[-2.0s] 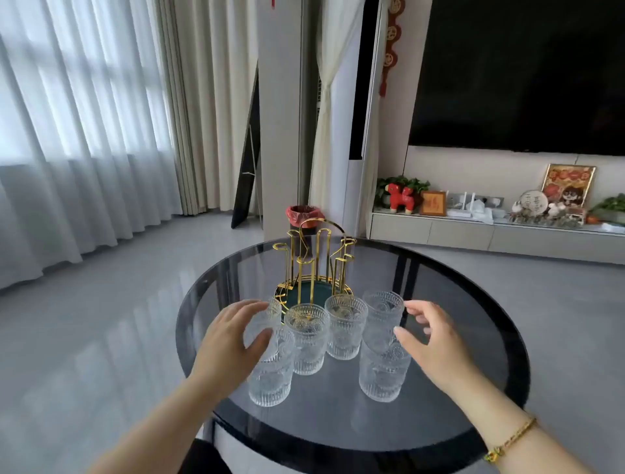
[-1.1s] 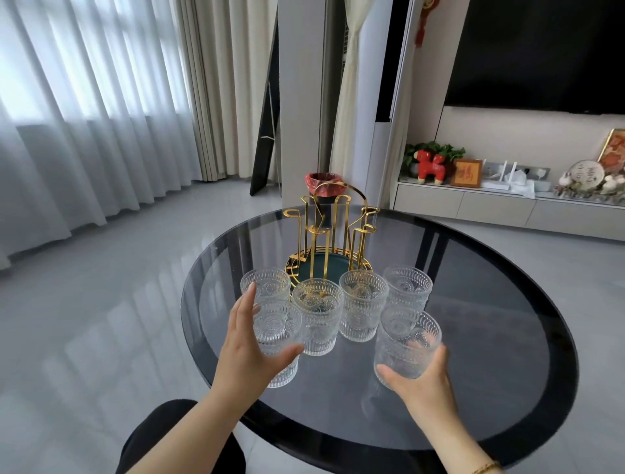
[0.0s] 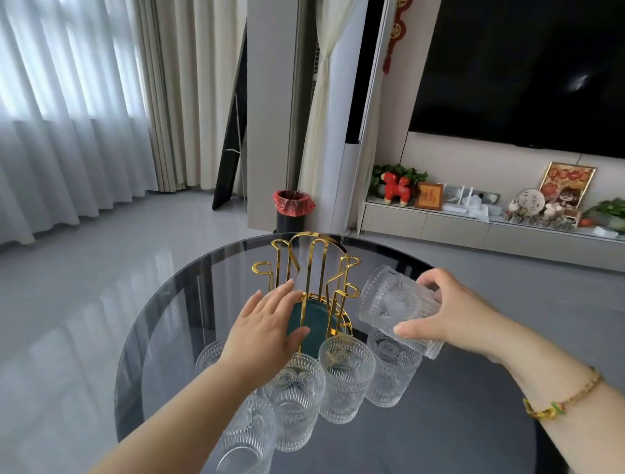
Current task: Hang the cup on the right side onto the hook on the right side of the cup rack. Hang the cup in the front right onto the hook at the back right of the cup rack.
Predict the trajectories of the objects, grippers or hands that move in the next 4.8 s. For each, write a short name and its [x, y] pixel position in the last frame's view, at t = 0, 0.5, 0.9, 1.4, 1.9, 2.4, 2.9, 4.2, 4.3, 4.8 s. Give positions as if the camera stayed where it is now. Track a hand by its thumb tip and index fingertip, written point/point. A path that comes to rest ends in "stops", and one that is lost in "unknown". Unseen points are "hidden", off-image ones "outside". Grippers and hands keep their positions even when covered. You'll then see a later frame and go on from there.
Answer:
ribbed clear glass cup: [403, 311] [364, 291] [348, 288] [347, 297] [335, 294] [334, 299] [318, 302] stops
ribbed clear glass cup: [393, 368] [393, 368] [393, 368] [393, 368] [393, 368] [393, 368] [393, 368] [418, 313] [415, 289] [369, 237]
left hand: [311, 318]/[305, 279] [306, 313]/[303, 278] [308, 313]/[304, 280] [307, 316]/[304, 280] [302, 308]/[297, 274] [301, 308]/[297, 274] [298, 309]/[293, 275] [303, 303]/[300, 274] [298, 302]/[298, 274] [280, 294]/[284, 268]
right hand: [389, 330]/[405, 289] [354, 303]/[366, 259] [335, 288]/[361, 241] [328, 290]/[353, 255] [317, 288]/[344, 252] [316, 291]/[340, 254] [398, 296]/[427, 262] [401, 338]/[426, 303] [406, 311]/[431, 276] [364, 241]/[385, 207]

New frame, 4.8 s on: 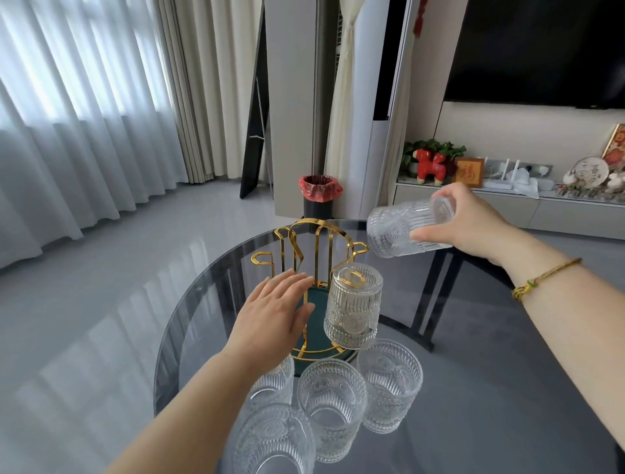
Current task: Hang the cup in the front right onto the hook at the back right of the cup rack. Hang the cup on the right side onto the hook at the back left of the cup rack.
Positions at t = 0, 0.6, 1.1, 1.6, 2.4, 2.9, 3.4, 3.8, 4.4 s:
ribbed clear glass cup: [410, 228] [355, 243] [351, 259] [355, 256] [349, 267] stops
ribbed clear glass cup: [388, 386] [388, 386] [388, 386] [388, 386] [388, 386] [406, 372] [425, 248] [356, 196] [311, 236]
left hand: [312, 295]/[315, 266] [304, 292]/[307, 264] [300, 297]/[306, 270] [301, 295]/[306, 269] [323, 285]/[315, 257] [304, 278]/[308, 266] [284, 277]/[293, 265] [283, 282]/[289, 274] [288, 297]/[291, 281]
right hand: [404, 233]/[428, 192] [348, 247]/[346, 204] [347, 262]/[332, 231] [351, 260]/[342, 219] [372, 437]/[402, 355] [379, 409]/[400, 356] [415, 256]/[436, 233] [346, 192]/[362, 166] [298, 235]/[306, 206]

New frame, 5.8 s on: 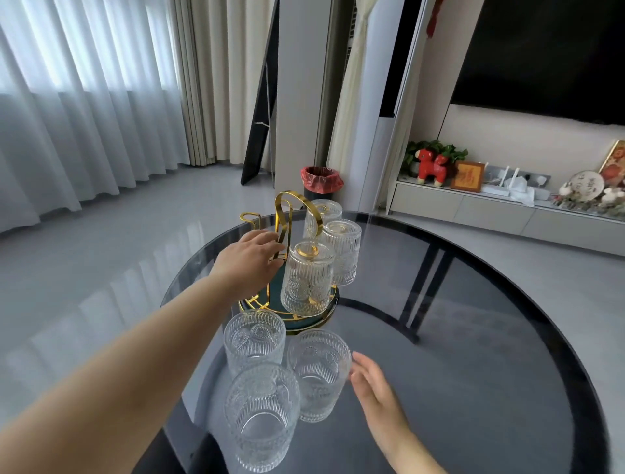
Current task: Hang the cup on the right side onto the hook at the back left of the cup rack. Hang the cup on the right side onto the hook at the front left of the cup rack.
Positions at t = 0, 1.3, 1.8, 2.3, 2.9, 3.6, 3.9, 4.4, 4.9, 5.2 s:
ribbed clear glass cup: [317, 374] [371, 260] [329, 162] [288, 186] [280, 219] [275, 225] stops
gold cup rack with green base: [288, 266] [288, 266] [288, 266] [288, 266] [288, 266] [288, 266] [286, 269] [300, 266] stops
left hand: [283, 255]/[286, 239] [277, 258]/[290, 237] [278, 252]/[291, 227] [278, 253]/[289, 222] [278, 294]/[291, 260] [278, 257]/[289, 222] [255, 251]/[257, 217] [237, 297]/[254, 271] [261, 333]/[262, 284] [231, 347]/[238, 321]
right hand: [338, 368]/[342, 351] [362, 291]/[366, 258] [322, 163]/[353, 141] [279, 180]/[294, 153] [274, 222]/[275, 191] [278, 176]/[288, 169] [299, 201]/[299, 204] [319, 192]/[312, 195] [329, 229]/[336, 195] [303, 373]/[317, 339]

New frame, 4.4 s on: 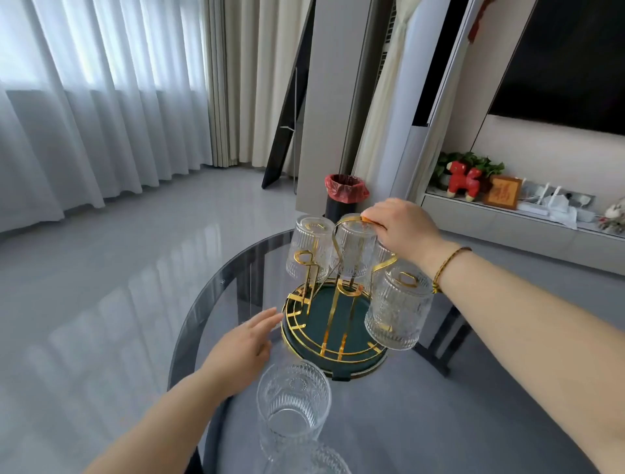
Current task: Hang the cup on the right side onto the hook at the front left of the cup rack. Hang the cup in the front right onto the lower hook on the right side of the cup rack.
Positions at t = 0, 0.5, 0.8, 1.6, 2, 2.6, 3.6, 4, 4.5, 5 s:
ribbed clear glass cup: [309, 463] [309, 463] [309, 463] outside [431, 376] [386, 279] [350, 315] stops
left hand: [269, 334]/[288, 303] [292, 375]/[296, 319] [260, 396]/[268, 362] [257, 404]/[264, 374] [261, 364]/[273, 338] [291, 354]/[295, 316] [285, 355]/[292, 315] [292, 351]/[293, 315] [289, 349]/[293, 314] [287, 346]/[293, 315]
right hand: [370, 217]/[360, 219] [385, 265]/[395, 225] [359, 463]/[377, 415] outside [434, 454]/[447, 354] [376, 298]/[391, 237] [334, 322]/[330, 261] [340, 312]/[341, 251] outside/[321, 402] [262, 465]/[301, 382]

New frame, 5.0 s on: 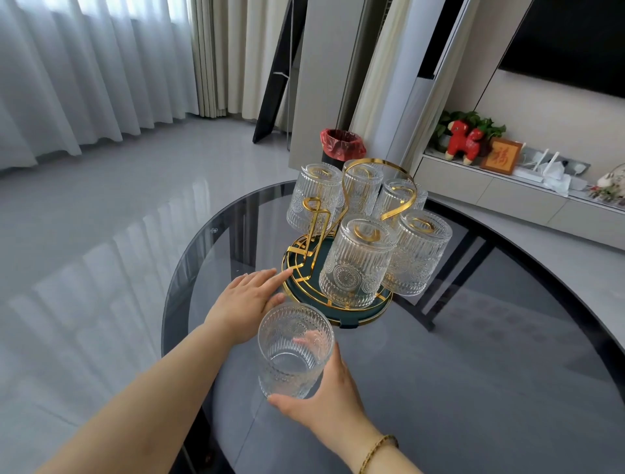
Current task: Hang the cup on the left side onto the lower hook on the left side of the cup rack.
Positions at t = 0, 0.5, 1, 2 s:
ribbed clear glass cup: [294, 352] [366, 310] [365, 158] [306, 227]
left hand: [286, 293]/[291, 264] [292, 308]/[300, 271] [292, 313]/[307, 269] [299, 302]/[307, 274]
right hand: [263, 399]/[301, 326] [360, 373]/[373, 285] [357, 169]/[377, 101] [295, 234]/[292, 178]

